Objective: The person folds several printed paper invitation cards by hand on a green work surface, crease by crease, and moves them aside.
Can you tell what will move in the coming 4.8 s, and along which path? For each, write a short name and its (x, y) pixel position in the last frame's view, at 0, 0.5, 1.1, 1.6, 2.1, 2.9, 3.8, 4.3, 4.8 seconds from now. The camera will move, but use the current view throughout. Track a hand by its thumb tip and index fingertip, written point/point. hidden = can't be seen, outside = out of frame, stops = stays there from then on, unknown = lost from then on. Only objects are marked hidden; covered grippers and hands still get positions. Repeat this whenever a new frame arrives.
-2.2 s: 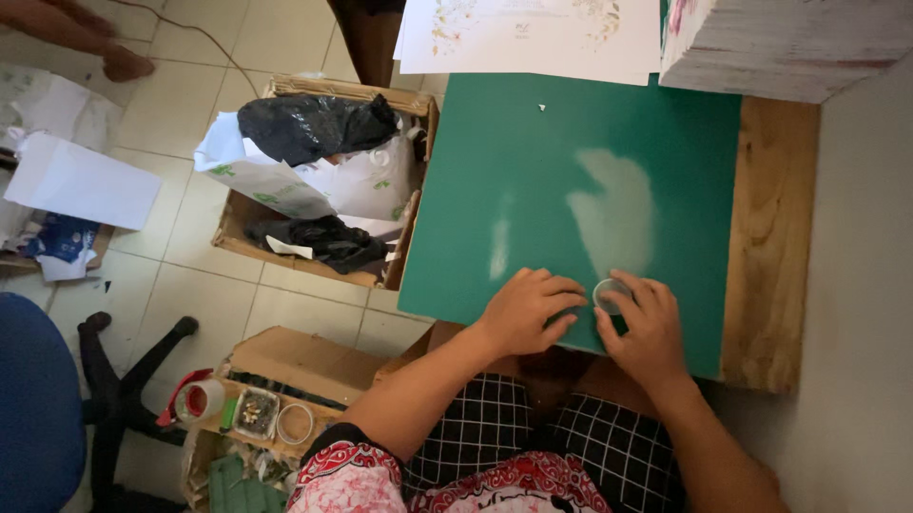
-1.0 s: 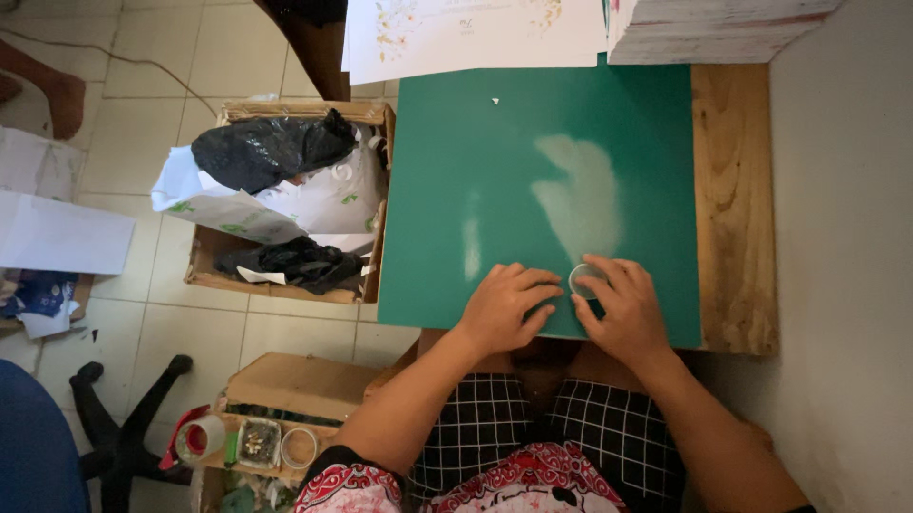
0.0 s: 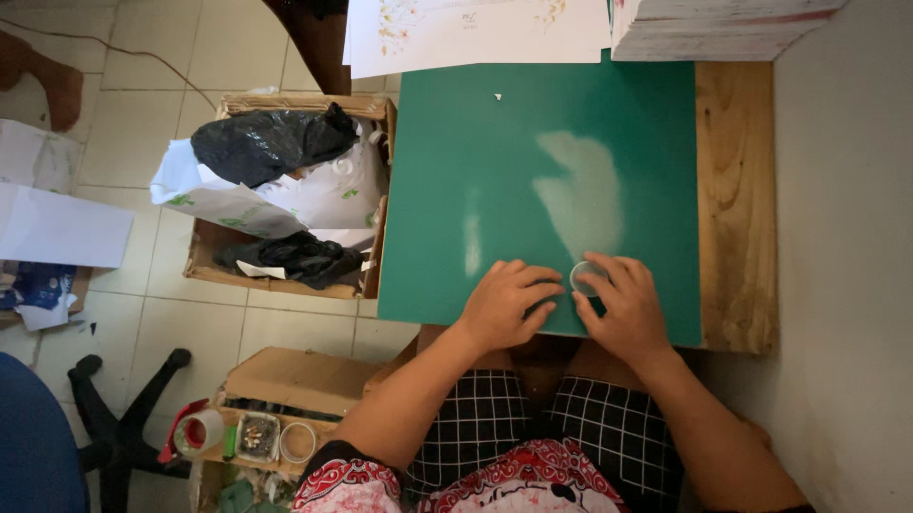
small clear round plastic cup: (589, 278) (588, 280) (660, 251) (688, 255) (692, 262) stops
white floral printed invitation paper: hidden hidden hidden (443, 21) (484, 65) (502, 331) (532, 373) (525, 356) (541, 341)
left hand: (551, 308)/(560, 292) (551, 307)/(560, 294) (550, 305)/(557, 294) (531, 194)/(525, 150) (488, 135)/(490, 125) (591, 319)/(549, 283) (544, 292)/(526, 233) (534, 276)/(565, 220) (548, 295)/(573, 238)
right hand: (577, 296)/(581, 279) (576, 296)/(582, 278) (647, 263)/(651, 250) (670, 263)/(688, 241) (675, 265)/(695, 241) (584, 337)/(584, 244) (573, 300)/(575, 284) (533, 293)/(550, 263) (604, 279)/(583, 255)

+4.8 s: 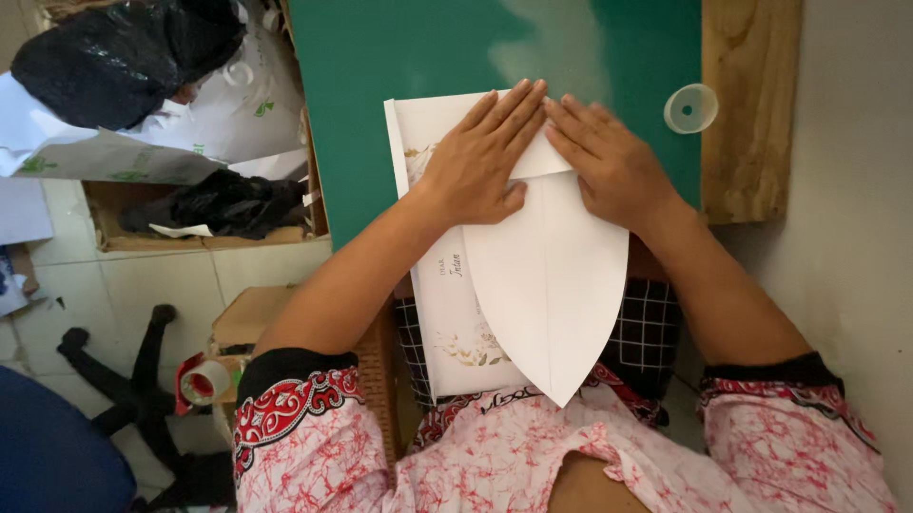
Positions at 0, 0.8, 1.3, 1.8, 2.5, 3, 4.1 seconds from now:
white floral printed invitation paper: (511, 249) (510, 246) (508, 247) (514, 246) (542, 216) (525, 254) (514, 251)
left hand: (518, 184)/(540, 101) (522, 172)/(536, 107) (553, 115)/(540, 105) (480, 216)/(471, 167) (448, 293)/(445, 253) (513, 379)/(520, 363) (463, 174)/(467, 113)
right hand: (584, 151)/(554, 123) (571, 161)/(551, 118) (571, 191)/(561, 130) (610, 204)/(620, 126) (445, 138)/(446, 132) (465, 162)/(465, 141) (522, 170)/(492, 146)

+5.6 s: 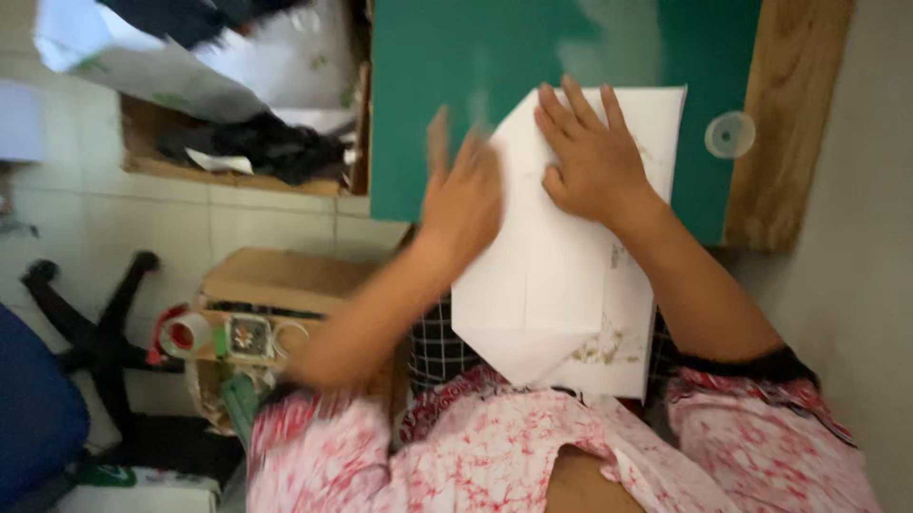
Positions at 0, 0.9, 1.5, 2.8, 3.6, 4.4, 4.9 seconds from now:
white floral printed invitation paper: (564, 239) (560, 140) (552, 134) (571, 91) (558, 103) (560, 119) (518, 127)
left hand: (484, 182)/(483, 152) (527, 156)/(447, 85) (517, 156)/(438, 92) (472, 177)/(461, 176) (474, 167)/(444, 178) (446, 170)/(343, 125) (529, 220)/(498, 201)
right hand: (555, 168)/(541, 109) (671, 205)/(683, 176) (468, 12)/outside (649, 182)/(663, 187) (635, 175)/(660, 160) (678, 171)/(733, 129) (571, 223)/(573, 215)

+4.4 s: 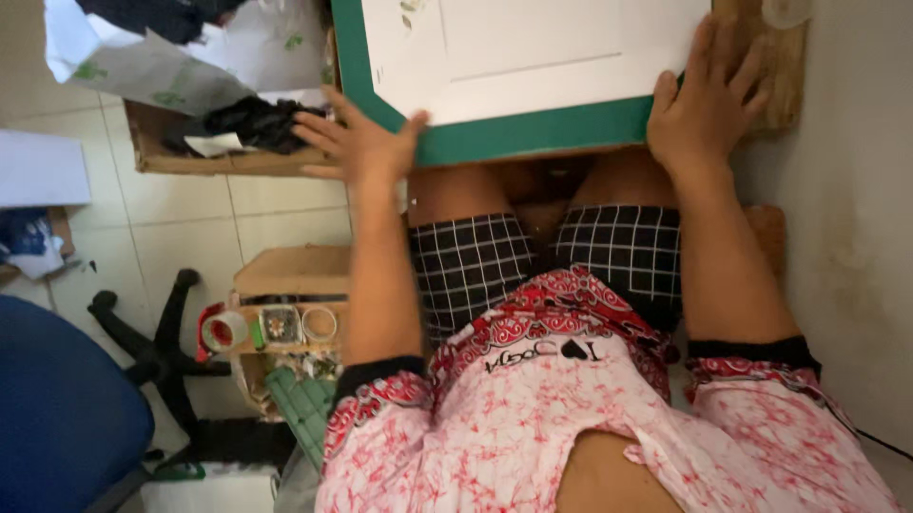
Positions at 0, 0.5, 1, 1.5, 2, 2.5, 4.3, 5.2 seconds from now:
white floral printed invitation paper: (531, 40) (488, 55) (532, 138) (529, 139) (531, 138) (540, 128) (560, 5) outside
left hand: (426, 116)/(317, 88) (516, 152)/(482, 138) (430, 141)/(421, 129) (441, 125)/(412, 139) (443, 126)/(416, 141) (512, 114)/(442, 88) (513, 46)/outside (520, 138)/(438, 56)
right hand: (663, 73)/(716, 15) (555, 144)/(558, 138) (630, 109)/(626, 103) (610, 106)/(632, 107) (609, 98)/(629, 102) (584, 96)/(618, 46) unknown

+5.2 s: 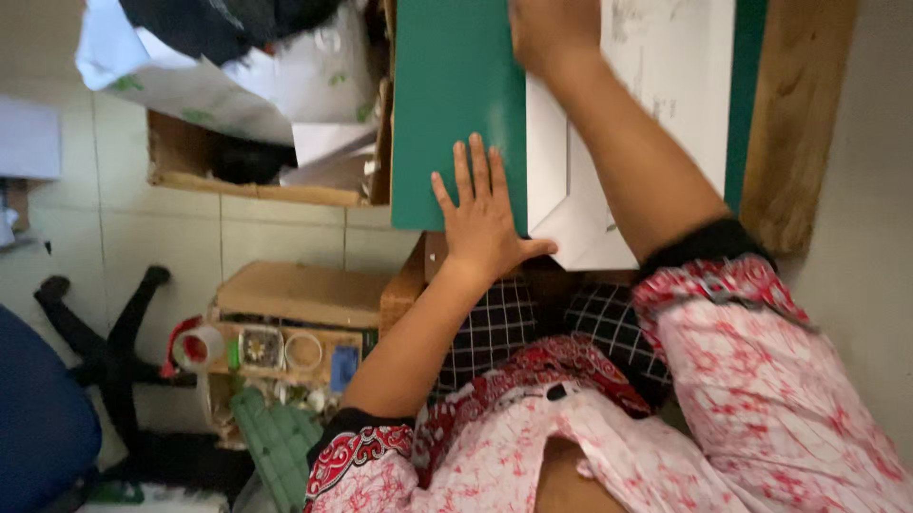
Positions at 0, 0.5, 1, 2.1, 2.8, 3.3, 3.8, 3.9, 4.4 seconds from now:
small clear round plastic cup: (799, 153) (799, 153) (799, 153) (799, 153) (789, 164) (611, 101) (587, 127) (593, 164) (778, 167)
white floral printed invitation paper: (631, 107) (638, 122) (556, 218) (526, 231) (501, 225) (506, 219) (496, 221) (492, 221) (551, 150)
left hand: (549, 239)/(483, 146) (596, 25)/outside (560, 144)/(544, 56) (573, 136)/(546, 68) (564, 106)/(572, 60) (560, 108)/(565, 42) (555, 114)/(579, 72) (549, 105)/(580, 69) (506, 50)/(506, 25)
right hand: (521, 31)/(519, 10) (580, 222)/(586, 204) (553, 91)/outside (622, 228)/(638, 164) (766, 176)/(764, 169) (592, 137)/(585, 128) (572, 157)/(562, 149) (579, 188)/(573, 178) (749, 177)/(764, 161)

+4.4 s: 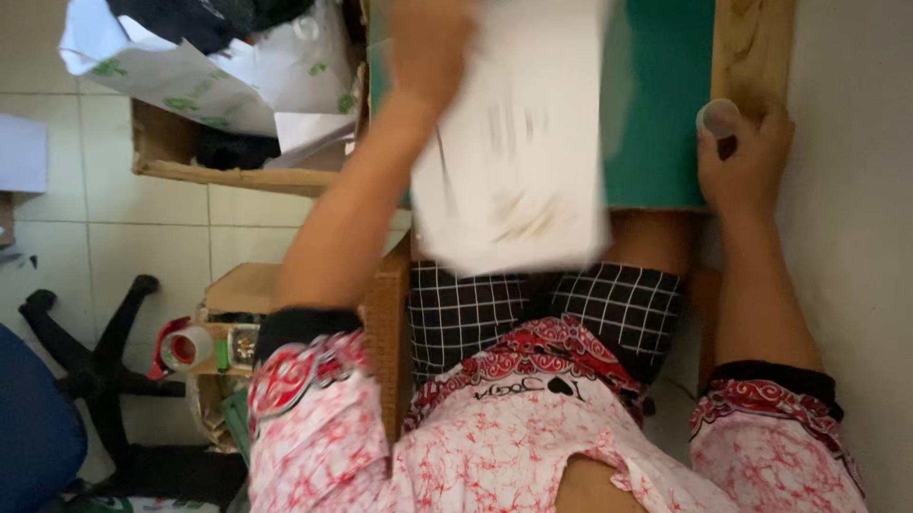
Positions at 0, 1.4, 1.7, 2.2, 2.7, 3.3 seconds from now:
small clear round plastic cup: (719, 120) (716, 95) (716, 95) (716, 95) (716, 95) hidden
white floral printed invitation paper: (514, 125) (554, 177) (541, 179) (535, 182) (474, 74) (462, 98)
left hand: (463, 31)/(461, 8) (514, 131)/(532, 56) (522, 144)/(529, 62) (485, 207)/(443, 154) (555, 93)/(543, 49) (544, 143)/(542, 82)
right hand: (701, 139)/(714, 123) (536, 100)/(560, 13) (532, 106)/(558, 18) (548, 103)/(544, 39) (579, 188)/(611, 146) (568, 71)/(569, 68)

